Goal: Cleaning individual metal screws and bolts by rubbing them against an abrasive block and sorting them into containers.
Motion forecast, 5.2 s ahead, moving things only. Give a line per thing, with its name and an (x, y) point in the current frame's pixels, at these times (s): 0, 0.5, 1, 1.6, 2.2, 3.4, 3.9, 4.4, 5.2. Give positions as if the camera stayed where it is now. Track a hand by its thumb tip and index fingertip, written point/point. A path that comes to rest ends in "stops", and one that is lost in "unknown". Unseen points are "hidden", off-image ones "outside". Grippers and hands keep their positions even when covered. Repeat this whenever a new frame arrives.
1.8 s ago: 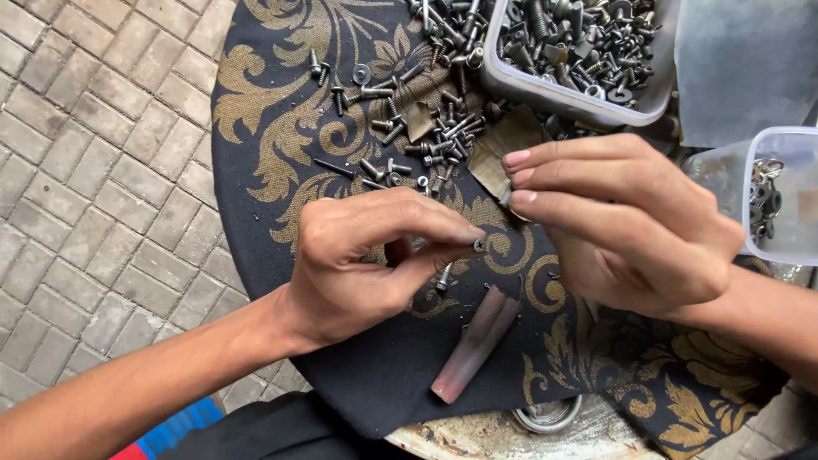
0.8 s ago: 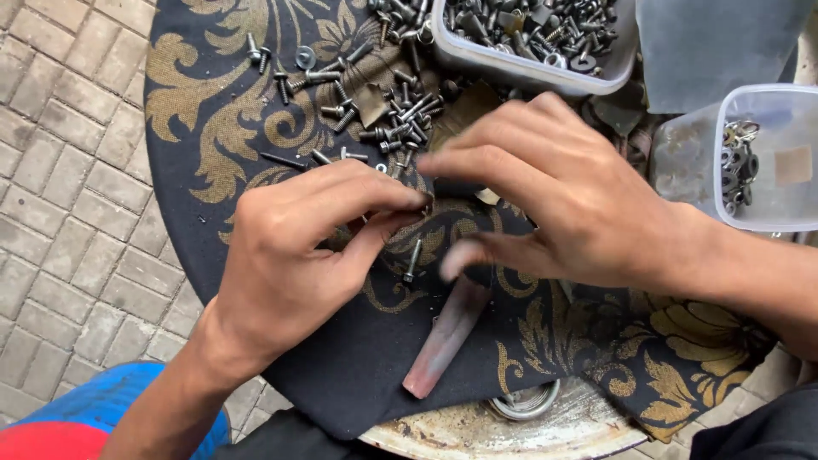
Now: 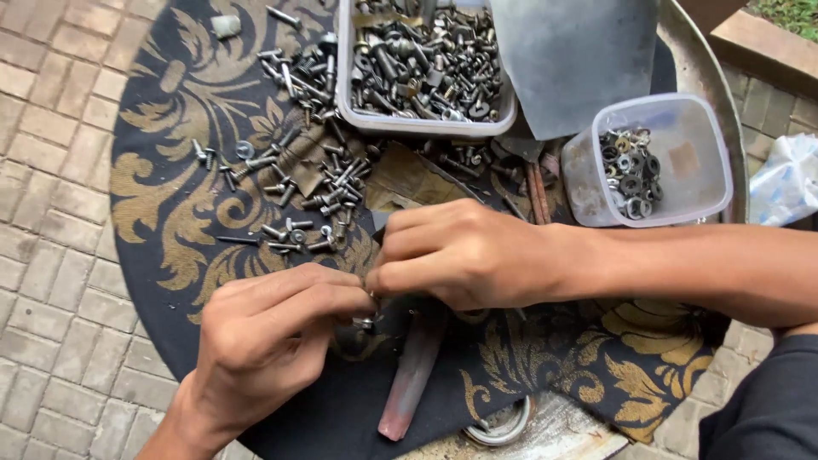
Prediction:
small folded gray sandpaper piece: (380, 221) (387, 217) (393, 213) (373, 204) (400, 181) hidden (358, 158) (388, 189) (375, 212)
small silver socket-head screw: hidden hidden hidden hidden hidden hidden hidden (344, 224) (347, 201)
left hand: (322, 290)/(363, 309) (325, 251)/(332, 229) (325, 189)/(312, 167) (321, 192)/(308, 183) (312, 194)/(301, 180) (345, 190)/(334, 188) (331, 199)/(336, 205) (347, 234)/(321, 236) (338, 211)/(344, 205)
right hand: (401, 269)/(382, 281) (410, 218)/(374, 204) (401, 218)/(379, 195) (382, 206)/(375, 194) (407, 200)/(410, 154) (307, 174)/(309, 170) (380, 160)/(370, 151) (385, 192)/(373, 175) (380, 224)/(356, 222)

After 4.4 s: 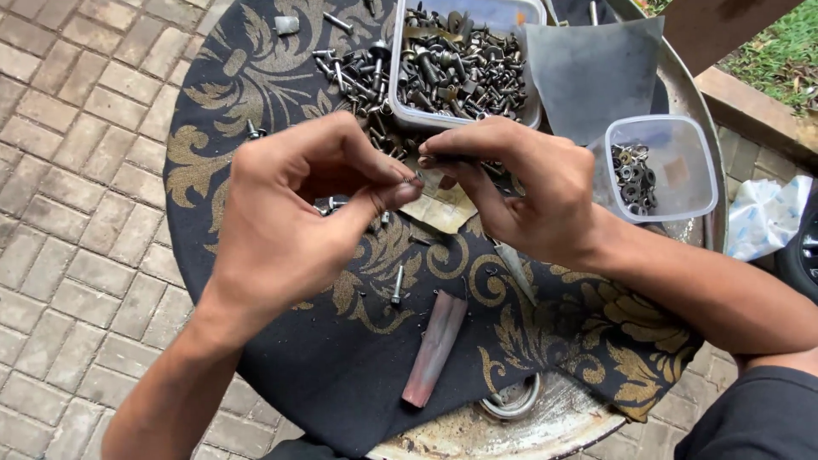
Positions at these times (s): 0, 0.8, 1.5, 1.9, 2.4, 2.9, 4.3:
small folded gray sandpaper piece: (447, 160) (442, 174) (436, 188) (440, 181) (455, 182) (442, 193) (443, 215)
small silver socket-head screw: (415, 181) (421, 161) (430, 188) (433, 186) (436, 188) (437, 191) (441, 193)
left hand: (414, 193)/(399, 188) (410, 171)/(419, 164) (424, 193)/(425, 185) (425, 191)/(423, 188) (428, 197)/(426, 190) (426, 196)/(432, 190) (435, 199)/(434, 192)
right hand: (443, 164)/(438, 145) (442, 187)/(425, 181) (450, 202)/(439, 195) (462, 194)/(444, 185) (482, 197)/(464, 184) (457, 218)/(452, 213) (452, 238)/(446, 229)

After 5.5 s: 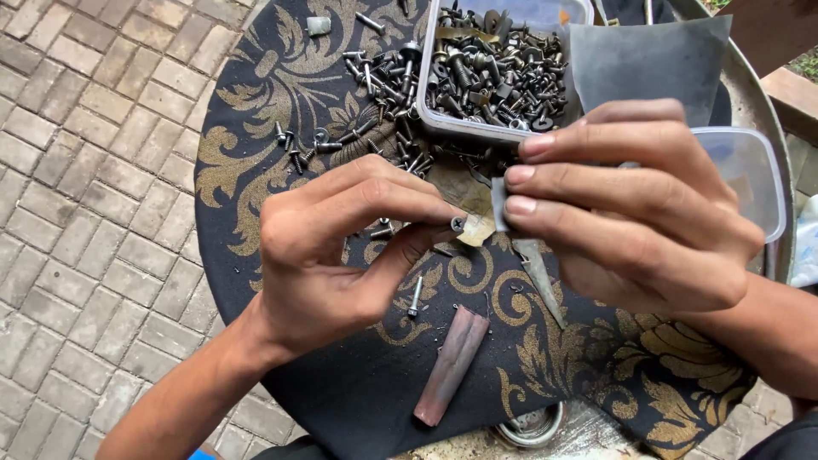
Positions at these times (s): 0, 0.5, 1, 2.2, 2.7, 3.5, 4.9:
small folded gray sandpaper piece: (500, 204) (469, 238) (467, 254) (466, 261) (473, 242) stops
left hand: (448, 217)/(454, 215) (454, 230)/(465, 222) (458, 234)/(465, 229) stops
right hand: (556, 232)/(513, 209) (483, 265)/(469, 250) (488, 271)/(466, 268) (495, 288)/(463, 278) (487, 263)/(470, 252) stops

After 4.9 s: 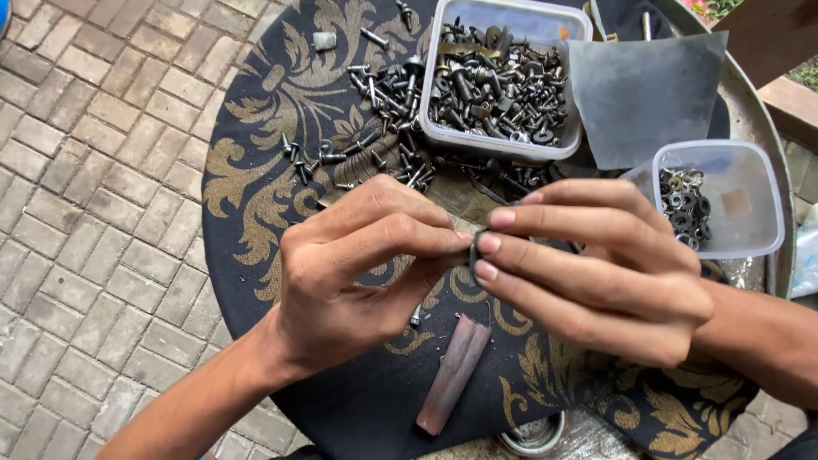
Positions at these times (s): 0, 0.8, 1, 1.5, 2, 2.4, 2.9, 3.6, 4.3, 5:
small folded gray sandpaper piece: (476, 254) (474, 248) (472, 257) (469, 260) (474, 251) (477, 242) (470, 271) (480, 242) (455, 181) (434, 241)
small silver socket-head screw: (470, 244) (468, 242) (471, 239) (469, 240) (468, 242) (470, 242) (473, 248) (470, 247) (438, 258) (442, 256)
left hand: (462, 245)/(465, 243) (458, 241)/(465, 236) (461, 242)/(463, 237) (461, 242)/(467, 238) (460, 244)/(468, 239) (465, 245)/(468, 239) (462, 247)/(469, 242) (460, 248)/(467, 246) (439, 263)/(432, 256) (445, 265)/(432, 252)
right hand: (490, 275)/(475, 268) (497, 274)/(480, 259) (483, 282)/(475, 276) (493, 298)/(470, 272) (488, 276)/(477, 266) (491, 271)/(481, 261) (483, 299)/(469, 285) (482, 263)/(484, 253) (468, 202)/(449, 178) (449, 255)/(441, 242)

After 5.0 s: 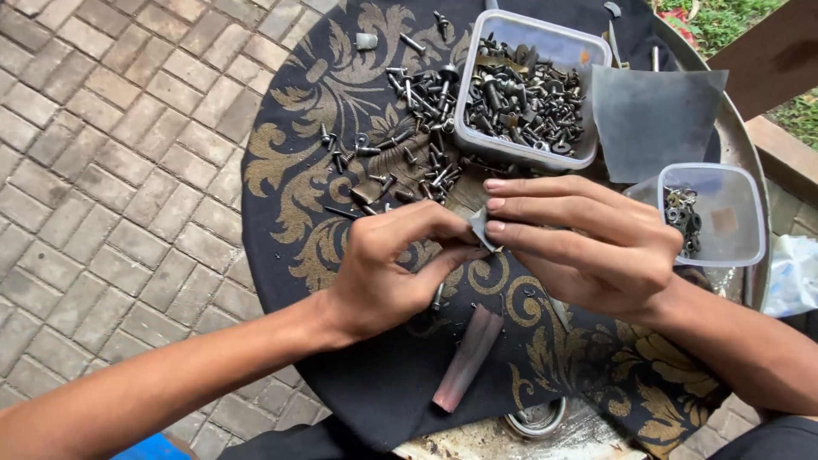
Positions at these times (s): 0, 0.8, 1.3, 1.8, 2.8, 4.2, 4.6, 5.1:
small folded gray sandpaper piece: (483, 227) (477, 253) (473, 263) stops
left hand: (482, 253)/(474, 240) (463, 254)/(467, 248) stops
right hand: (495, 241)/(490, 229) (487, 267)/(480, 263) (475, 274)/(477, 281) (475, 274)/(478, 275) (479, 281)/(474, 284) (484, 285)/(478, 282) (482, 280)/(480, 278) (481, 278)/(474, 281)

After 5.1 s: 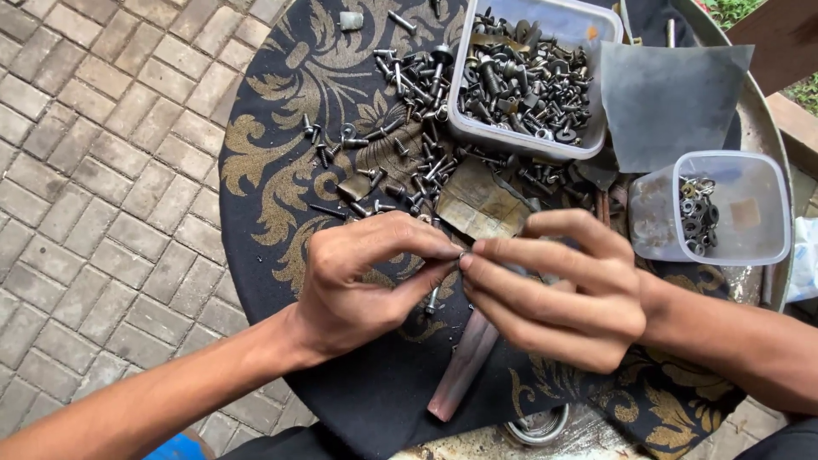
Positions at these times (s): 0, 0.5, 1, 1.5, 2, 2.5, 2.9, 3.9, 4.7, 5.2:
right hand: (474, 290)/(468, 292) (478, 284)/(479, 284) (477, 294)/(474, 293) (480, 299)/(474, 297) (472, 284)/(469, 280) (482, 279)/(470, 273) (482, 286)/(471, 277) (479, 275)/(469, 270) (484, 294)/(468, 294) (471, 277)/(471, 277)

